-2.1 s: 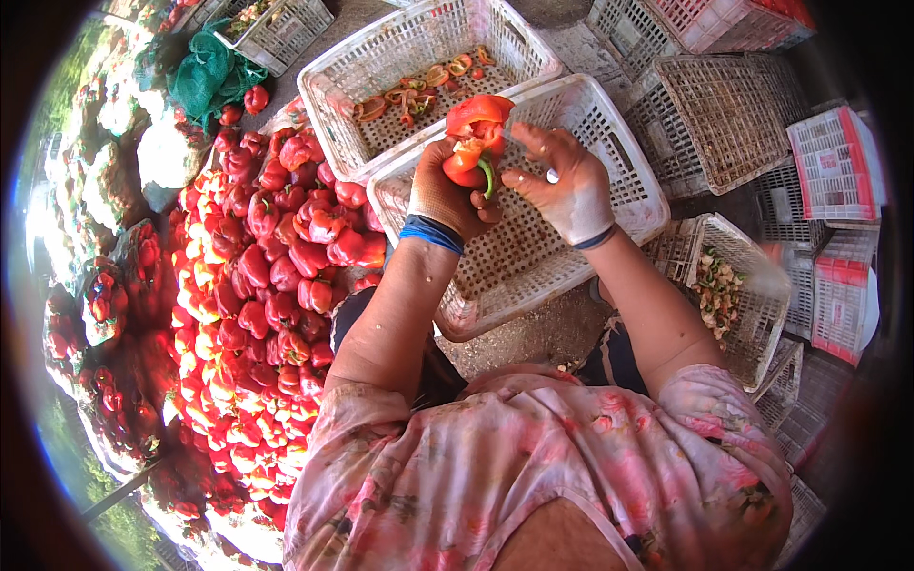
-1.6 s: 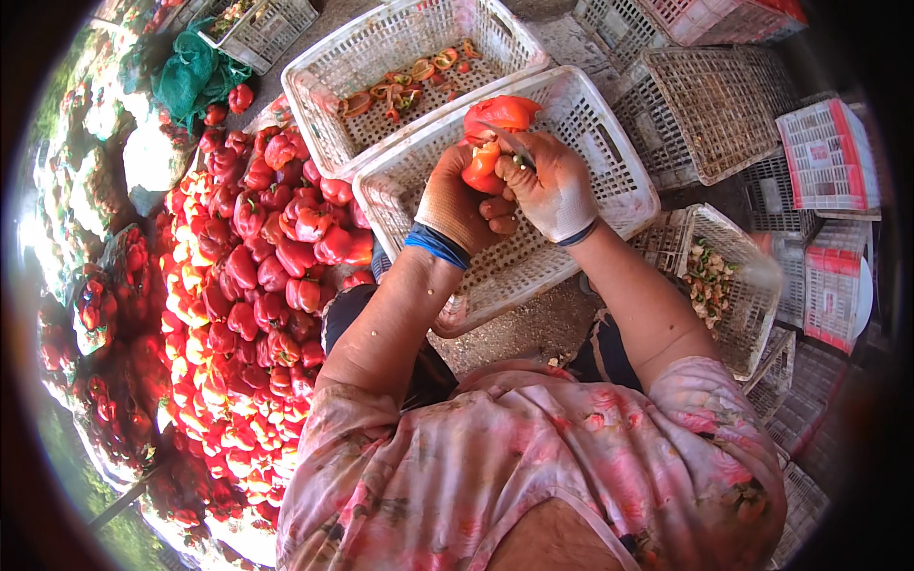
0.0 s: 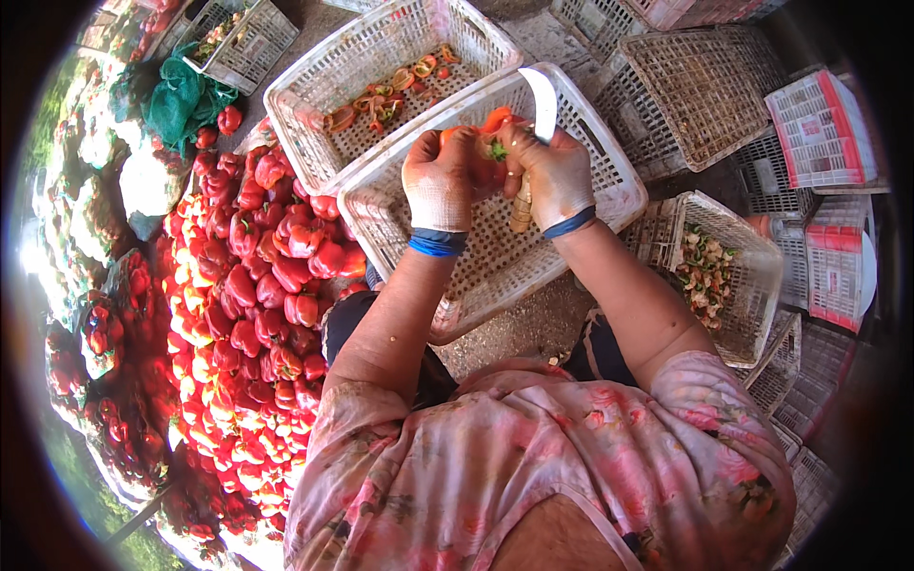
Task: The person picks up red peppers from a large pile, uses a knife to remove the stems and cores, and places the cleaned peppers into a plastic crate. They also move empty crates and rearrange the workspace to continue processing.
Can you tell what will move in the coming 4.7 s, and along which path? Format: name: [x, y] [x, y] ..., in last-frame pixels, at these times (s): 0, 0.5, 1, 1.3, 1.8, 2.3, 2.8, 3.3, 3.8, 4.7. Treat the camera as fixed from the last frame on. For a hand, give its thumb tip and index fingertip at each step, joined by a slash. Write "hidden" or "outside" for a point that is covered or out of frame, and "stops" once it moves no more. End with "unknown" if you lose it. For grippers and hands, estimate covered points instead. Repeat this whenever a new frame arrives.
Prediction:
curved knife with wooden handle: [537, 146] [536, 158] [549, 160] [553, 158] [691, 195] [749, 219] [439, 200] [481, 169] [507, 166] [515, 160]
red bell pepper: [483, 148] [491, 160] [532, 186] [478, 190] [450, 221] stops
red bell pepper: hidden hidden [270, 295] [270, 295] [285, 284] [295, 277] [293, 233] [407, 159] [373, 120] [471, 154]
left hand: [455, 129]/[462, 138] [499, 156]/[480, 118] [517, 169]/[487, 100] [502, 161]/[488, 138] [299, 261]/[279, 259] [312, 305]/[296, 298] [298, 242]/[284, 205] [434, 177]/[386, 120] [332, 127]/[361, 90] [463, 158]/[451, 127]
right hand: [507, 128]/[506, 137] [525, 118]/[511, 136] [532, 116]/[507, 131] [511, 147]/[512, 147] [750, 251]/[749, 263] [747, 175]/[748, 191] [415, 196]/[415, 206] [456, 175]/[469, 200] [482, 152]/[474, 171] [474, 137]/[469, 146]

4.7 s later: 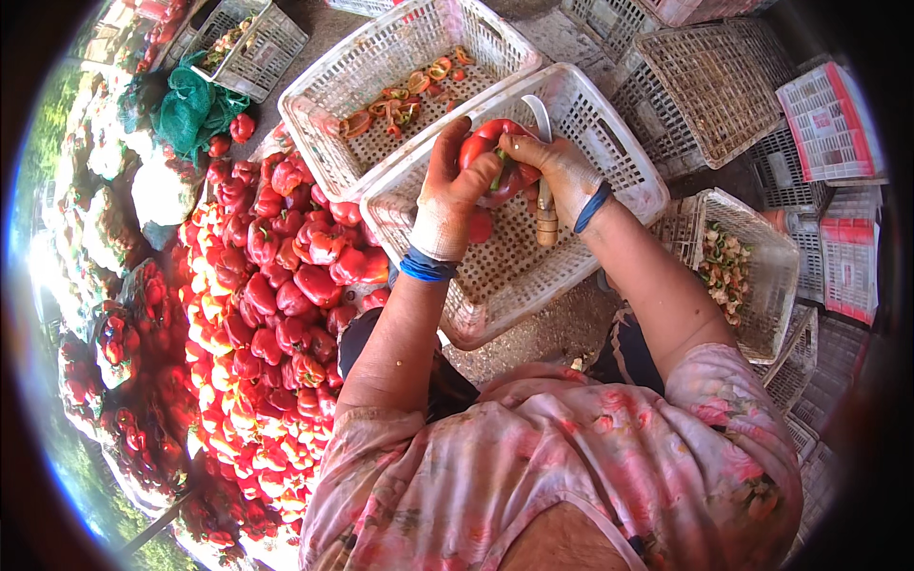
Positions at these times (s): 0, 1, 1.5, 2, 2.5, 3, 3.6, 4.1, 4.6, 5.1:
curved knife with wooden handle: [546, 164] [569, 144] [555, 172] [540, 178] [642, 166] [655, 172] [667, 177] [429, 201] [503, 196] [495, 215]
red bell pepper: [497, 157] [490, 172] [501, 156] [476, 175] [502, 141] [501, 170] stops
red bell pepper: hidden hidden hidden hidden [294, 310] [320, 280] [332, 288] [369, 190] [442, 183] [451, 170]
left hand: [495, 163]/[479, 131] [421, 134]/[459, 126] [523, 160]/[505, 135] [457, 125]/[484, 126] [486, 162]/[469, 154] [324, 276]/[310, 286] [328, 286]/[331, 289] [370, 192]/[341, 183] [487, 195]/[425, 176] [396, 151]/[429, 140]
right hand: [504, 141]/[498, 150] [521, 162]/[517, 149] [519, 164]/[507, 157] [509, 203]/[502, 180] [615, 144]/[611, 140] [759, 234]/[759, 240] [653, 141]/[650, 132] [402, 203]/[412, 222] [466, 201]/[490, 225] [485, 222]/[499, 221]

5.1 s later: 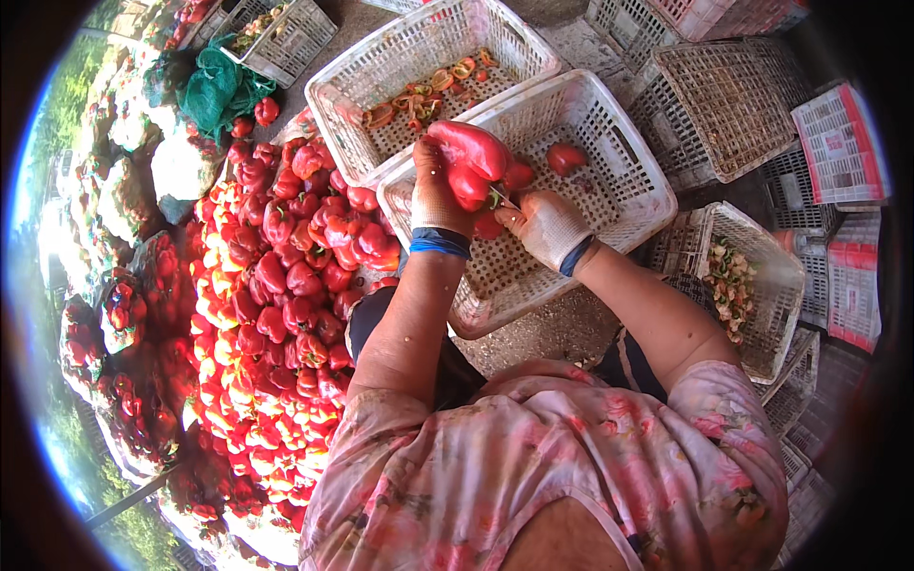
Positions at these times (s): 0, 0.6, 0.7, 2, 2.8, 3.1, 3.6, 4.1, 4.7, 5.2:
curved knife with wooden handle: [508, 206] [548, 157] [556, 155] [762, 205] [757, 226] [692, 199] [499, 223] [766, 288] [563, 212] [558, 181]
red bell pepper: [470, 161] [446, 162] [448, 161] [559, 184] stops
orange-red bell pepper: [342, 228] [342, 228] [342, 228] [342, 228] [342, 228] [323, 214] [453, 192] [518, 209] [487, 204] [521, 178]
left hand: [419, 136]/[451, 129] [453, 135]/[491, 141] [453, 134]/[492, 141] [384, 148]/[393, 156] [321, 232]/[323, 230] [308, 216]/[310, 207] [419, 148]/[428, 141] [492, 147]/[499, 143] [479, 145]/[493, 147] [495, 140]/[527, 146]
right hand: [498, 211]/[512, 212] [517, 172]/[513, 155] [523, 169]/[515, 154] [743, 193]/[743, 198] [754, 205]/[753, 216] [681, 164]/[685, 155] [480, 232]/[487, 189] [756, 273]/[762, 271] [527, 249]/[515, 209] [528, 189]/[524, 171]

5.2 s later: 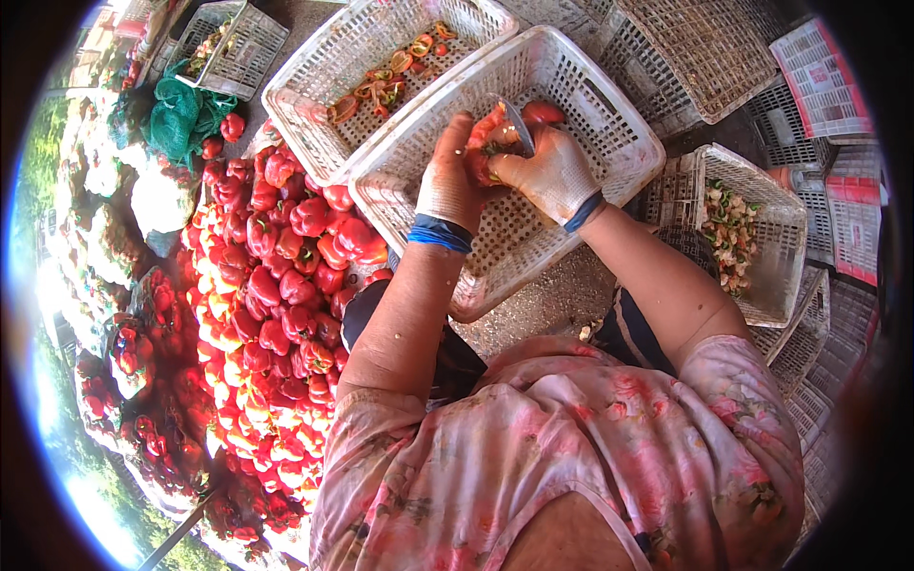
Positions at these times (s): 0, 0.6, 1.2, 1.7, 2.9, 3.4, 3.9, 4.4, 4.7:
curved knife with wooden handle: [527, 147] [533, 143] [584, 114] [765, 187] [440, 122] [519, 111] [479, 164] [522, 122] [520, 127]
orange-red bell pepper: [490, 150] [490, 129] [521, 156] [519, 204] stops
red bell pepper with green stem: hidden hidden hidden hidden [431, 146] [434, 131] [417, 121] [478, 129] [476, 131]
left hand: [453, 116]/[489, 116] [508, 126]/[469, 106] [497, 128]/[490, 129] [327, 220]/[313, 229] [408, 177]/[365, 121] [435, 141]/[388, 106] [396, 124]/[362, 105] [478, 130]/[444, 93] [476, 125]/[456, 102]
right hand: [496, 161]/[490, 143] [496, 156]/[484, 128] [562, 92]/[558, 84] [757, 136]/[750, 139] [433, 147]/[416, 122] [492, 118]/[498, 107] [470, 174]/[477, 171] [500, 104]/[484, 122] [488, 126]/[490, 122]

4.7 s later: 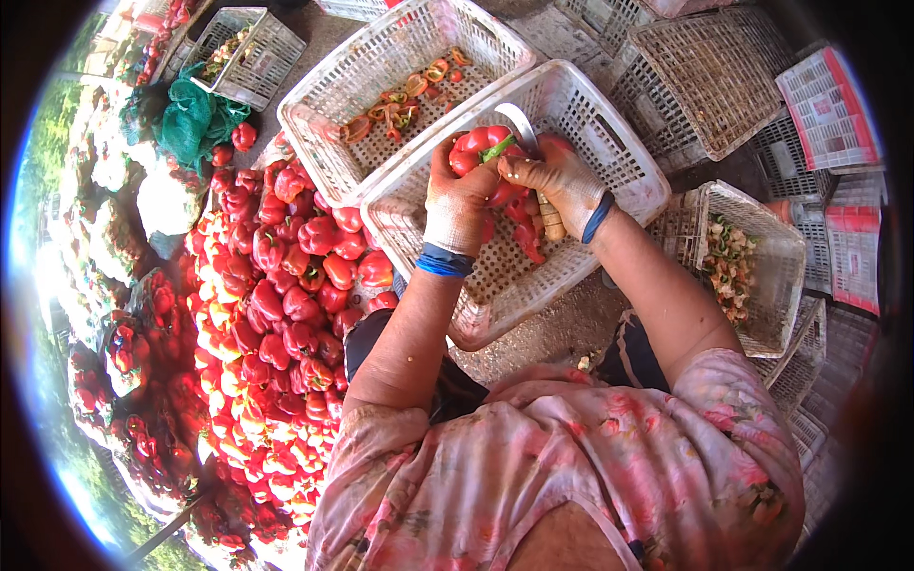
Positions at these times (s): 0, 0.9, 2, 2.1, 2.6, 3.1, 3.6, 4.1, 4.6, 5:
curved knife with wooden handle: [537, 167] [574, 217] [541, 173] [545, 173] [612, 179] [696, 199] [739, 212] [584, 175] [605, 194] [594, 190]
red bell pepper with green stem: [487, 161] [500, 166] [509, 189] [504, 193] [549, 143] [537, 212] stops
left hand: [494, 162]/[475, 136] [455, 194]/[495, 142] [497, 147]/[515, 147] [495, 151]/[513, 145] [503, 145]/[529, 157] [371, 264]/[353, 260] [382, 271]/[370, 268] [346, 269]/[347, 271] [382, 269]/[368, 287] [379, 269]/[381, 272]
right hand: [507, 166]/[507, 159] [578, 146]/[544, 157] [506, 181]/[504, 180] [513, 178]/[508, 180] [588, 165]/[576, 151] [757, 246]/[760, 268] [730, 176]/[734, 190] [559, 158]/[558, 154] [588, 170]/[580, 175] [574, 171]/[569, 175]

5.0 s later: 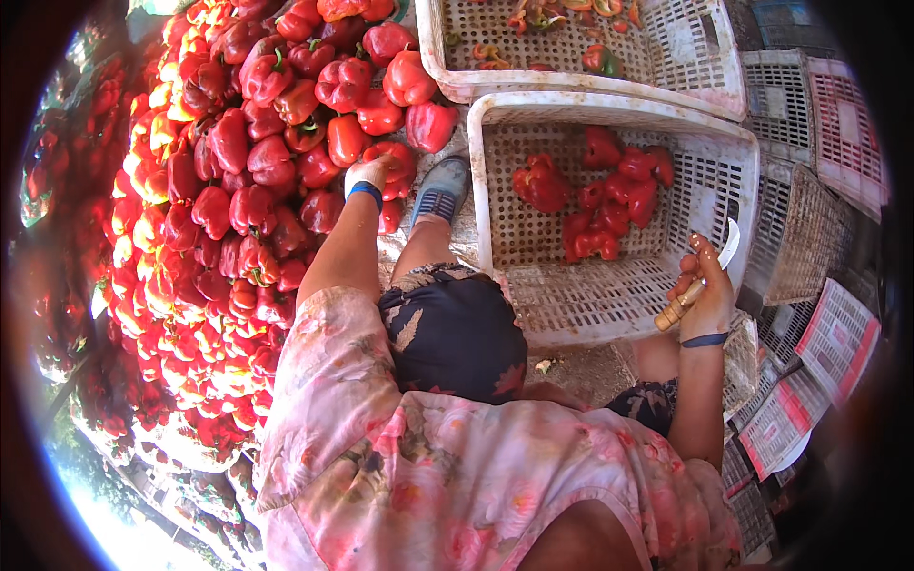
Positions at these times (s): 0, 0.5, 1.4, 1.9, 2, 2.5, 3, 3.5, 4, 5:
curved knife with wooden handle: [707, 278] [653, 281] [730, 266] [721, 241] [726, 255] [748, 256] [750, 252] [756, 251] [733, 280] [753, 292]
large orange-red bell pepper: [390, 167] [535, 171] [769, 282] [747, 265] [751, 274] [762, 281] [766, 298] [757, 293] [784, 293] [760, 304]
left hand: [393, 156]/[390, 158] [512, 132]/[468, 76] [730, 195]/[718, 163] [698, 175]/[691, 169] [709, 191]/[705, 182] [718, 193]/[726, 188] [720, 186]/[719, 198] [734, 205]/[721, 196] [747, 250]/[726, 224] [732, 216]/[720, 199]
right hand: [707, 249]/[694, 240] [647, 273]/[612, 269] [735, 253]/[715, 222] [703, 247]/[742, 197] [706, 256]/[734, 208] [732, 246]/[732, 227] [741, 251]/[768, 222] [760, 225]/[750, 222] [758, 242]/[736, 234] [732, 291]/[730, 262]

